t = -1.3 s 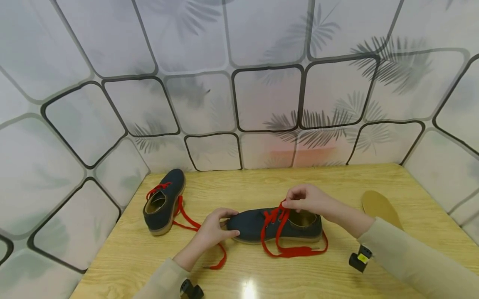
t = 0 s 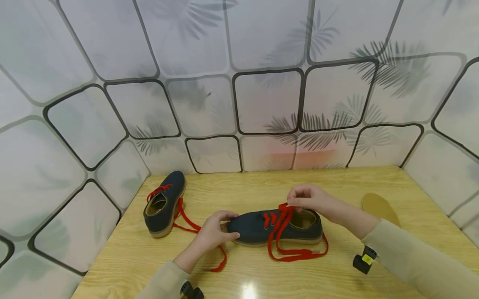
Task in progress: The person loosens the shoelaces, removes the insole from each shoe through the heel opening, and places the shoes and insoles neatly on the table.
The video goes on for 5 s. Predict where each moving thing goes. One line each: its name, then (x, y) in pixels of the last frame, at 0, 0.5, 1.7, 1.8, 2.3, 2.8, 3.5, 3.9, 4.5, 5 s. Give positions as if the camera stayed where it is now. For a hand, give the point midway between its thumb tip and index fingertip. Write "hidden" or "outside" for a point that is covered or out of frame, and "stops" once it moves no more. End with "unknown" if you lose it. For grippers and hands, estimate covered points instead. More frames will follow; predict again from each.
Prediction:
right hand: (290, 205) (291, 214) (292, 200) (293, 200) (290, 208) (291, 212) (303, 194) (303, 198) (294, 214) (293, 220)

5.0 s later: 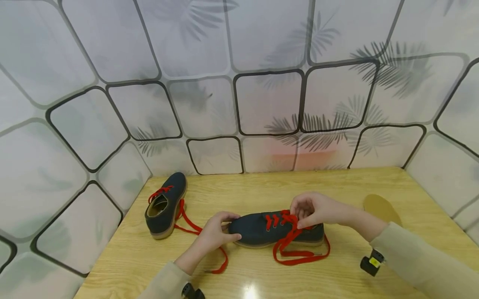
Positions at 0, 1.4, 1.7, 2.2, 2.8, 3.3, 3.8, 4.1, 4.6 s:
red shoelace: (292, 232) (293, 224) (292, 225) (292, 225) (292, 224) (291, 222) (292, 221) (292, 224) (293, 230)
right hand: (294, 221) (311, 188) (309, 190) (298, 201) (297, 200) (303, 193) (309, 188) (308, 195) (302, 216)

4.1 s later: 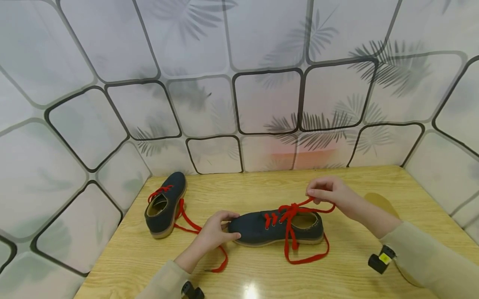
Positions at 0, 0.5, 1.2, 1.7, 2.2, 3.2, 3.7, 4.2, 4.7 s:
red shoelace: (291, 223) (292, 229) (295, 232) (295, 232) (295, 228) (299, 222) (300, 218) stops
right hand: (307, 194) (301, 215) (299, 227) (298, 225) (300, 215) (310, 199) (311, 194) (314, 193) (316, 194)

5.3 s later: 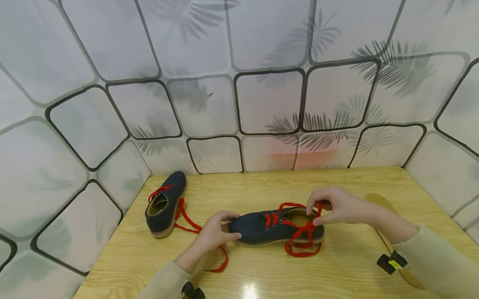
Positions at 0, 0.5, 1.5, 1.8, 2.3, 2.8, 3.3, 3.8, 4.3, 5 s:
red shoelace: (303, 227) (303, 226) (304, 211) (306, 210) (301, 230) (301, 234) (301, 238) (301, 245) stops
right hand: (309, 219) (315, 218) (332, 183) (340, 181) (348, 186) (331, 222) (312, 232) (311, 215) (308, 205) (304, 206)

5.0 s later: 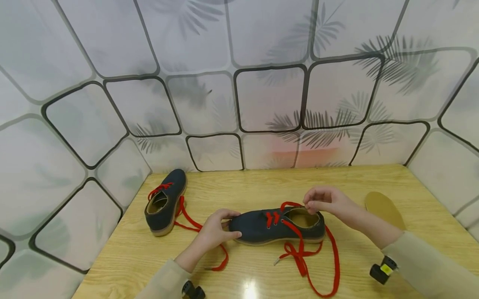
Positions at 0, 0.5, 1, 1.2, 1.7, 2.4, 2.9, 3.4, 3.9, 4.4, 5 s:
right hand: (305, 205) (300, 214) (299, 219) (298, 219) (297, 220) (299, 222) (301, 224) (305, 221) unknown

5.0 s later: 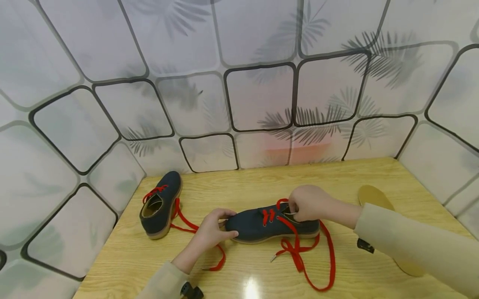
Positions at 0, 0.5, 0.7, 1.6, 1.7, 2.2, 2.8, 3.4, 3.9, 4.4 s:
right hand: (298, 215) (294, 215) (294, 214) (292, 211) (292, 211) (290, 210) (290, 206) (295, 206) (299, 205) (299, 204)

